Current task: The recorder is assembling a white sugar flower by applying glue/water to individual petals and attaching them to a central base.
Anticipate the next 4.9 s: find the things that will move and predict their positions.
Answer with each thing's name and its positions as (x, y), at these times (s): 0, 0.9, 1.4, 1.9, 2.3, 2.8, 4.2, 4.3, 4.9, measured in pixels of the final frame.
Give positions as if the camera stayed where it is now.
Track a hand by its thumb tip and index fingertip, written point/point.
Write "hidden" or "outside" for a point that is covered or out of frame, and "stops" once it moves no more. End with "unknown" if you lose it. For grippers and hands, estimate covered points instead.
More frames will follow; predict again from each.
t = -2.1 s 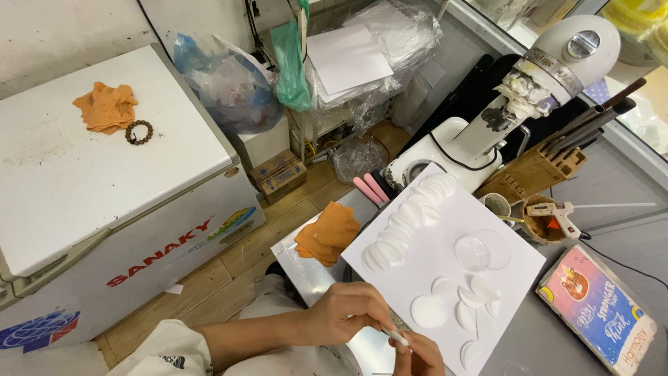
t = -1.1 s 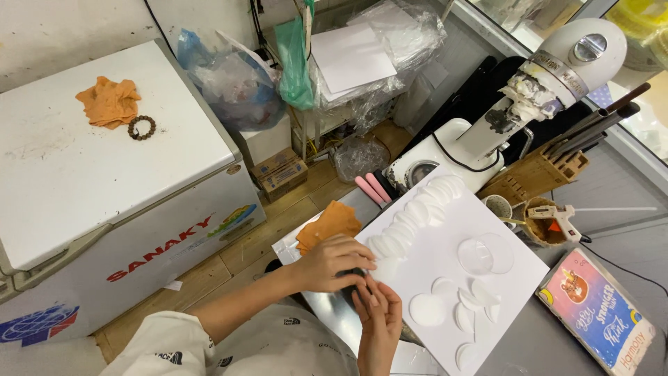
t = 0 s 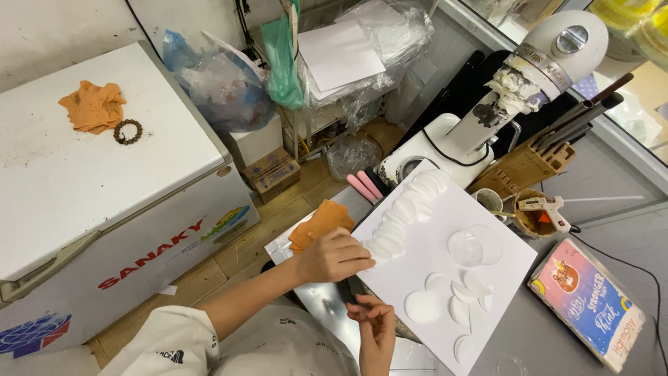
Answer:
thin white round petal: hidden hidden hidden (409, 200) (409, 198) (367, 289) (377, 267) stops
left hand: (365, 265)/(373, 260) (366, 256)/(394, 227) (407, 194)/(404, 185) (406, 209)/(408, 198) (413, 204)/(410, 192) (368, 293)/(365, 284) (411, 192)/(406, 169) (413, 191)/(412, 172) (393, 168)/(406, 151)
right hand: (364, 312)/(368, 314) (392, 317)/(391, 316) (426, 325)/(428, 322) (419, 328)/(422, 323) (421, 326)/(421, 323) (415, 321)/(417, 319) (469, 217)/(457, 203) (468, 216)/(449, 199) (476, 226)/(472, 207)

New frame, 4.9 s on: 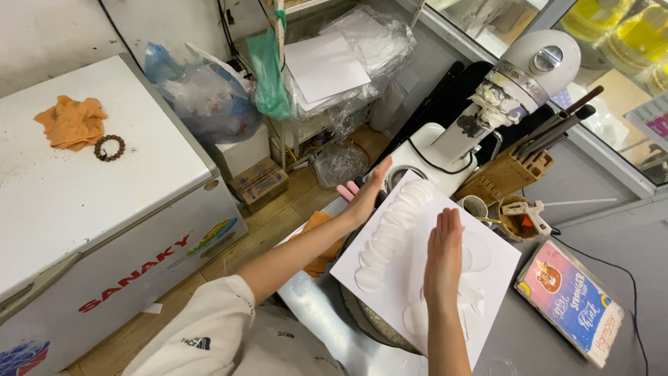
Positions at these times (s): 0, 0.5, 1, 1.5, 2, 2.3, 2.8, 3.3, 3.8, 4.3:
white round petal: (416, 317) (422, 325) (428, 332) (402, 344) (395, 332) (397, 334) (398, 329) (392, 326) (396, 319) (399, 315)
left hand: (377, 174)/(388, 158) (412, 323)/(416, 297) (411, 327)/(422, 303) (401, 351)/(411, 330) (383, 363)/(414, 320) (386, 352)/(389, 328) (378, 363)/(382, 331) (376, 351)/(377, 328) (383, 337)/(380, 319) (389, 308)/(383, 306)
right hand: (458, 229)/(453, 209) (457, 353)/(461, 342) (440, 344)/(446, 333) (409, 356)/(381, 339) (407, 345)/(387, 312) (409, 352)/(393, 317) (393, 343)/(392, 331) (384, 339)/(388, 328) (393, 335)/(402, 313) (394, 317)/(399, 311)

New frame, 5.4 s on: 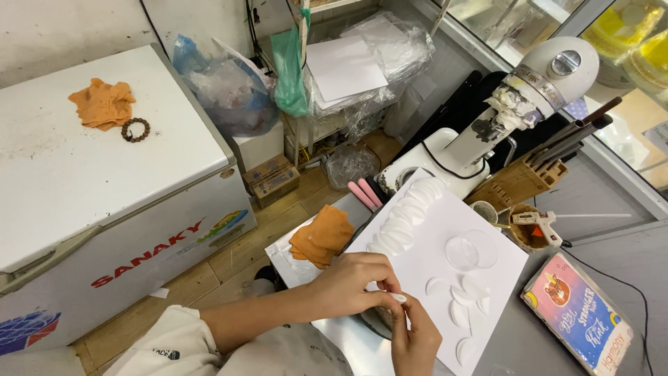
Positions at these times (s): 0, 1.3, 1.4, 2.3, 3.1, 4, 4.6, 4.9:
white round petal: (395, 298) (409, 309) (404, 312) (418, 318) (409, 320) (404, 312) (393, 312) (393, 312)
left hand: (396, 309)/(394, 294) (409, 311)/(404, 298) (405, 324)/(400, 307) (411, 324)/(407, 308) (396, 307)/(398, 304) (399, 309)/(397, 304) (394, 313)/(389, 305) (386, 301)/(386, 306)
right hand: (393, 301)/(395, 293) (424, 319)/(426, 312) (417, 320)/(419, 315) (442, 330)/(442, 320) (416, 321)/(419, 318) (401, 313)/(407, 310) (392, 311)/(401, 314) (387, 311)/(395, 313)

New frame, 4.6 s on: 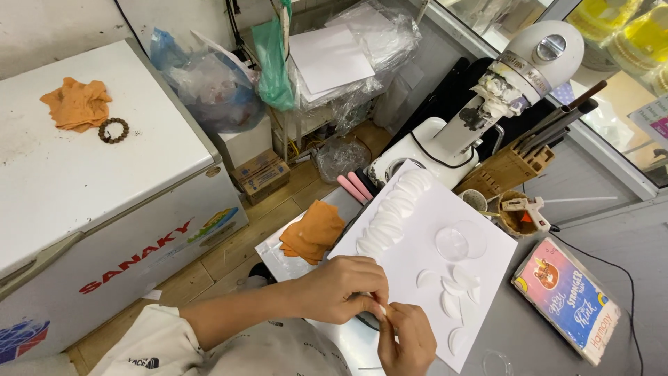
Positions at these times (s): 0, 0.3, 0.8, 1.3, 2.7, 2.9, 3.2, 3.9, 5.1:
white round petal: (381, 309) (381, 308) (385, 307) (385, 303) (390, 308) (388, 304) (395, 272) (400, 252) (400, 252)
thin white round petal: (364, 257) (364, 257) (364, 257) (364, 257) (364, 257) (364, 257) (364, 257) (361, 260) (385, 297)
left hand: (381, 311)/(375, 303) (373, 298)/(373, 303) (372, 297)/(378, 300) (373, 292)/(380, 293) (379, 336)/(399, 282) (383, 327)/(397, 279) (360, 302)/(366, 252) (358, 259)/(349, 253) (373, 286)/(374, 280)
right hand: (381, 307)/(390, 310) (375, 307)/(383, 309) (384, 307)/(389, 306) (387, 304)/(393, 301) (391, 323)/(403, 313) (384, 321)/(400, 311) (389, 287)/(410, 279) (404, 284)/(412, 287) (404, 304)/(403, 296)

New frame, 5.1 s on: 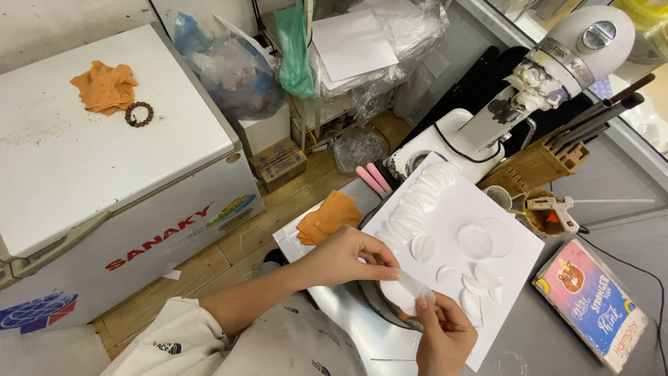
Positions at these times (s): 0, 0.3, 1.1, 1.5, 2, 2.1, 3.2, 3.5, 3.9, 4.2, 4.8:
thin white round petal: (405, 291) (402, 287) (394, 294) (399, 287) (396, 278) (396, 279) (395, 285) (398, 287) (402, 285) (403, 284) (408, 283)
thin white round petal: (411, 298) (411, 297) (430, 318) (423, 304) (401, 283) (400, 284) (398, 289) (400, 291) (403, 290) (407, 290) (409, 290)
left hand: (393, 279)/(394, 274) (391, 271)/(397, 265) (386, 283)/(389, 272) (394, 278)/(397, 269) (392, 272)/(396, 261) (394, 274)/(398, 262) (398, 281)/(398, 260) (396, 280)/(391, 266) (403, 278)/(404, 261) (400, 273)/(395, 268) (401, 285)/(392, 271)
right hand: (422, 300)/(421, 291) (426, 301)/(423, 297) (449, 322)/(457, 327) (432, 300)/(432, 300) (420, 292)/(423, 275) (409, 292)/(410, 280) (404, 290)/(400, 290) (404, 291)/(408, 295) (413, 295)/(409, 290) (420, 295)/(414, 291) (418, 295)/(416, 287)

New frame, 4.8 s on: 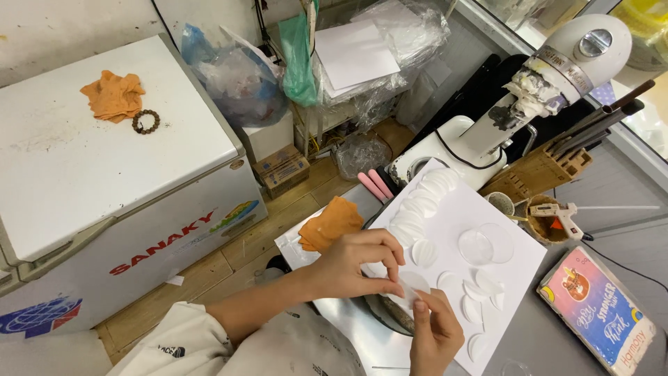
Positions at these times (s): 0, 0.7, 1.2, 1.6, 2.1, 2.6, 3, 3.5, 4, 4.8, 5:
thin white round petal: (408, 289) (395, 294) (400, 285) (395, 282) (397, 279) (402, 281) (407, 291) (410, 300) (408, 292) (394, 252) (398, 266)
thin white round petal: (409, 297) (406, 294) (412, 287) (398, 290) (402, 288) (404, 286) (408, 295) (411, 303) (405, 303) (414, 307) (422, 307)
left hand: (401, 291)/(391, 277) (400, 285)/(383, 274) (398, 281)/(386, 274) (397, 285)/(394, 281) (392, 268)/(394, 261) (397, 272)/(401, 261) (402, 283)/(416, 272) (404, 331)/(417, 281) (400, 298)/(413, 281) (384, 257)/(397, 249) (392, 279)/(399, 259)
right hand: (419, 301)/(417, 293) (406, 301)/(409, 293) (412, 293)/(415, 291) (404, 296)/(411, 290) (417, 299)/(419, 286) (417, 297)/(427, 278) (427, 300)/(422, 287) (436, 306)/(424, 295) (423, 304)/(422, 297) (426, 307)/(434, 293) (430, 311)/(441, 298)

